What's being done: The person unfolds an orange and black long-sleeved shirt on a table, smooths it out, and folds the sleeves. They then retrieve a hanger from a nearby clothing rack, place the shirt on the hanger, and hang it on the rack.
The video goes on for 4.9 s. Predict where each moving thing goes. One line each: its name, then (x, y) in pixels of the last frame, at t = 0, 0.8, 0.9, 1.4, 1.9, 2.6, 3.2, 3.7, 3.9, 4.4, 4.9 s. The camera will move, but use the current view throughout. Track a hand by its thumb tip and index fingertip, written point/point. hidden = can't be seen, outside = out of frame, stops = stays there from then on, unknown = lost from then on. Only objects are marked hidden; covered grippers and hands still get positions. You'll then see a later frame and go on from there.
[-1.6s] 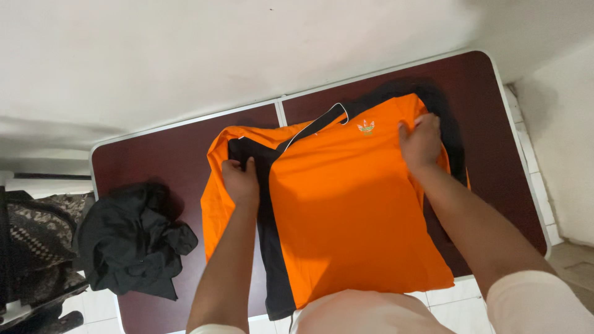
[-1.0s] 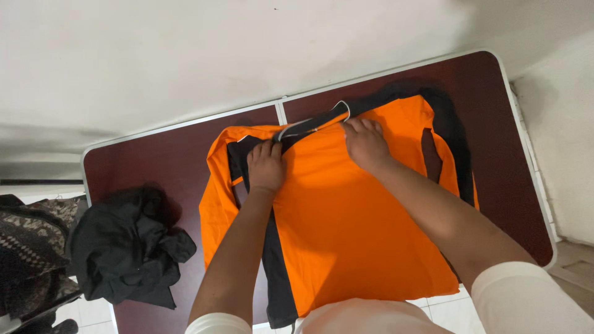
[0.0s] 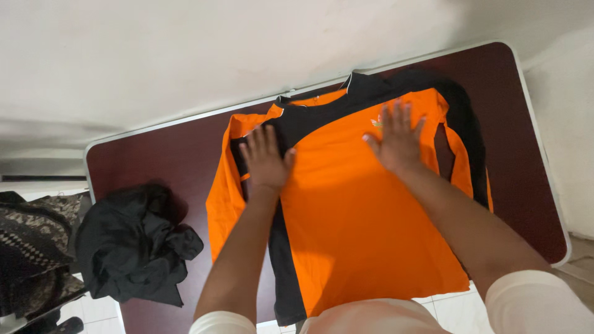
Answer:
orange and black long-sleeved shirt: (353, 198) (354, 210) (355, 211) (355, 213) (355, 216) (359, 220) (362, 223) (356, 225) (356, 225) (347, 224) (338, 223)
left hand: (294, 151)/(268, 127) (315, 219)/(292, 197) (342, 240)/(323, 212) (308, 250)/(283, 229) (348, 277)/(329, 253) (354, 301)/(335, 271) (308, 314)/(286, 295) (250, 307)/(240, 296) (242, 300)/(239, 302) (131, 270)/(135, 269) (112, 270)/(106, 267)
right hand: (365, 136)/(388, 107) (360, 210)/(373, 181) (346, 233)/(352, 204) (391, 236)/(411, 205) (365, 272)/(373, 238) (370, 301)/(375, 265) (419, 285)/(434, 253) (366, 300)/(371, 271) (341, 306)/(346, 280) (298, 294)/(305, 268) (296, 287)/(302, 263)

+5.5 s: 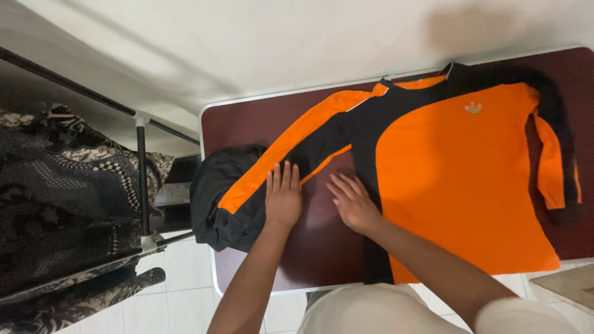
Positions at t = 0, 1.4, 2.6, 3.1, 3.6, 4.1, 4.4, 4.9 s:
orange and black long-sleeved shirt: (445, 178) (453, 167) (456, 181) (456, 180) (467, 178) (462, 178) (471, 180) (473, 184)
left hand: (300, 186)/(293, 164) (314, 180)/(293, 151) (380, 239)/(384, 211) (376, 198)/(375, 175) (396, 167)/(383, 144) (414, 210)/(398, 186) (448, 233)/(432, 205) (427, 263)/(404, 239)
right hand: (335, 200)/(330, 183) (334, 155)/(343, 125) (378, 262)/(380, 257) (384, 245)/(385, 222) (392, 263)/(377, 236) (478, 242)/(483, 209) (482, 247)/(494, 218) (540, 250)/(564, 229)

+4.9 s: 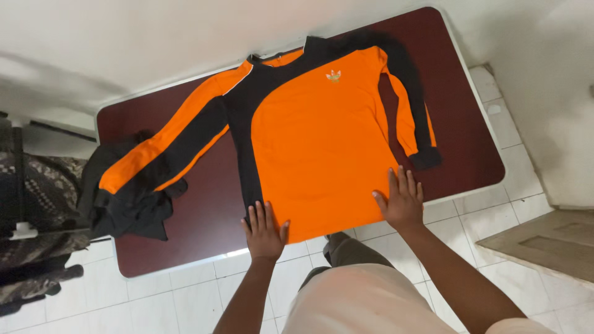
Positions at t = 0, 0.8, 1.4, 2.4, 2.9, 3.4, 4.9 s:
orange and black long-sleeved shirt: (313, 141) (299, 152) (306, 160) (307, 158) (310, 158) (306, 158) (305, 161)
left hand: (286, 221)/(265, 202) (350, 238)/(353, 237) (368, 231)/(378, 243) (370, 227)/(374, 225) (365, 235)/(361, 224) (356, 231)/(358, 221) (381, 236)/(387, 236)
right hand: (376, 192)/(393, 169) (378, 227)/(378, 227) (393, 241)/(400, 240) (401, 233)/(398, 238) (399, 239)/(399, 223) (384, 188)/(382, 181) (384, 170)/(384, 166)

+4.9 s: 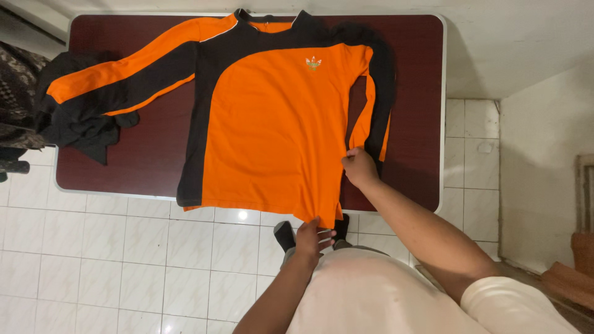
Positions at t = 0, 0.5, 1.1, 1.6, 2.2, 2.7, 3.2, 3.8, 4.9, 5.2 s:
orange and black long-sleeved shirt: (269, 124) (271, 124) (268, 121) (278, 127) (287, 129) (287, 131) (286, 127) (289, 130) (279, 129) (273, 127)
left hand: (316, 218)/(323, 221) (335, 218)/(330, 215) (341, 213)/(334, 194) (349, 214)/(345, 212) (356, 220)/(354, 221) (350, 201)/(360, 184) (349, 214)/(361, 192) (303, 185)/(292, 162) (290, 175)/(280, 156) (334, 187)/(336, 175)
right hand: (343, 158)/(347, 155) (350, 131)/(354, 132) (356, 126)/(363, 126) (358, 115)/(359, 120) (367, 104)/(371, 108) (367, 115)/(369, 118) (358, 120)/(361, 107) (342, 143)/(356, 115) (382, 159)/(409, 147) (404, 154)/(409, 151)

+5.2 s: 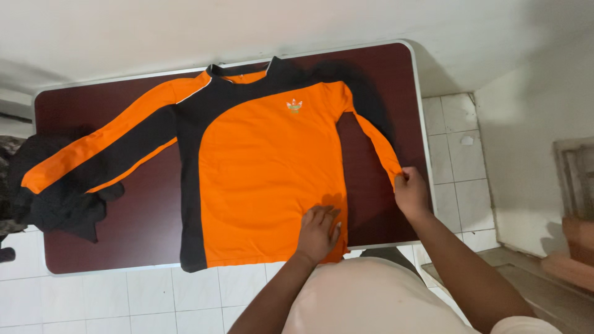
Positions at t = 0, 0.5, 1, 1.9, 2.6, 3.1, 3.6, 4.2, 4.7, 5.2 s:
orange and black long-sleeved shirt: (265, 169) (272, 170) (285, 170) (278, 175) (284, 171) (307, 175) (307, 187) (289, 181) (296, 176) (295, 180)
left hand: (338, 224)/(338, 211) (404, 185)/(399, 181) (428, 176)/(428, 175) (423, 170)/(419, 163) (442, 173)/(440, 154) (483, 151)/(466, 137) (474, 120)/(455, 110) (421, 126)/(411, 132) (459, 114)/(458, 112) (464, 118)/(465, 109)
right hand: (399, 176)/(402, 171) (425, 172)/(424, 160) (451, 202)/(451, 181) (458, 168)/(455, 164) (448, 170)/(450, 144) (512, 125)/(509, 118) (528, 111)/(518, 115) (512, 138)/(511, 129) (498, 114)/(494, 131) (484, 112)/(464, 122)

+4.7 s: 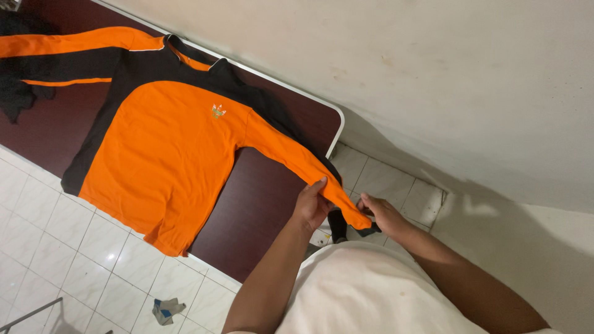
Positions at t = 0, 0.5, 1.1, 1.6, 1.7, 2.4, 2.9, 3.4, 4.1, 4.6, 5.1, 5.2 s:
orange and black long-sleeved shirt: (164, 151) (162, 154) (160, 149) (161, 149) (163, 149) (167, 137) stops
left hand: (323, 178)/(329, 176) (320, 183)/(331, 176) (324, 184)/(328, 182) (301, 177)/(299, 175) (283, 166)/(277, 155) (268, 170)/(258, 153) (203, 210)/(183, 197) (214, 239)/(199, 216) (214, 237)/(200, 212) (212, 235)/(197, 206) (192, 228)/(192, 205) (183, 215)/(186, 195)
right hand: (362, 197)/(356, 211) (350, 189)/(341, 189) (370, 171)/(381, 168) (386, 167)/(392, 172) (385, 165)/(391, 171) (334, 188)/(336, 166) (303, 205)/(314, 178) (245, 235)/(258, 209) (241, 238)/(252, 212) (242, 230)/(253, 204) (229, 220)/(243, 201) (212, 213)/(225, 193)

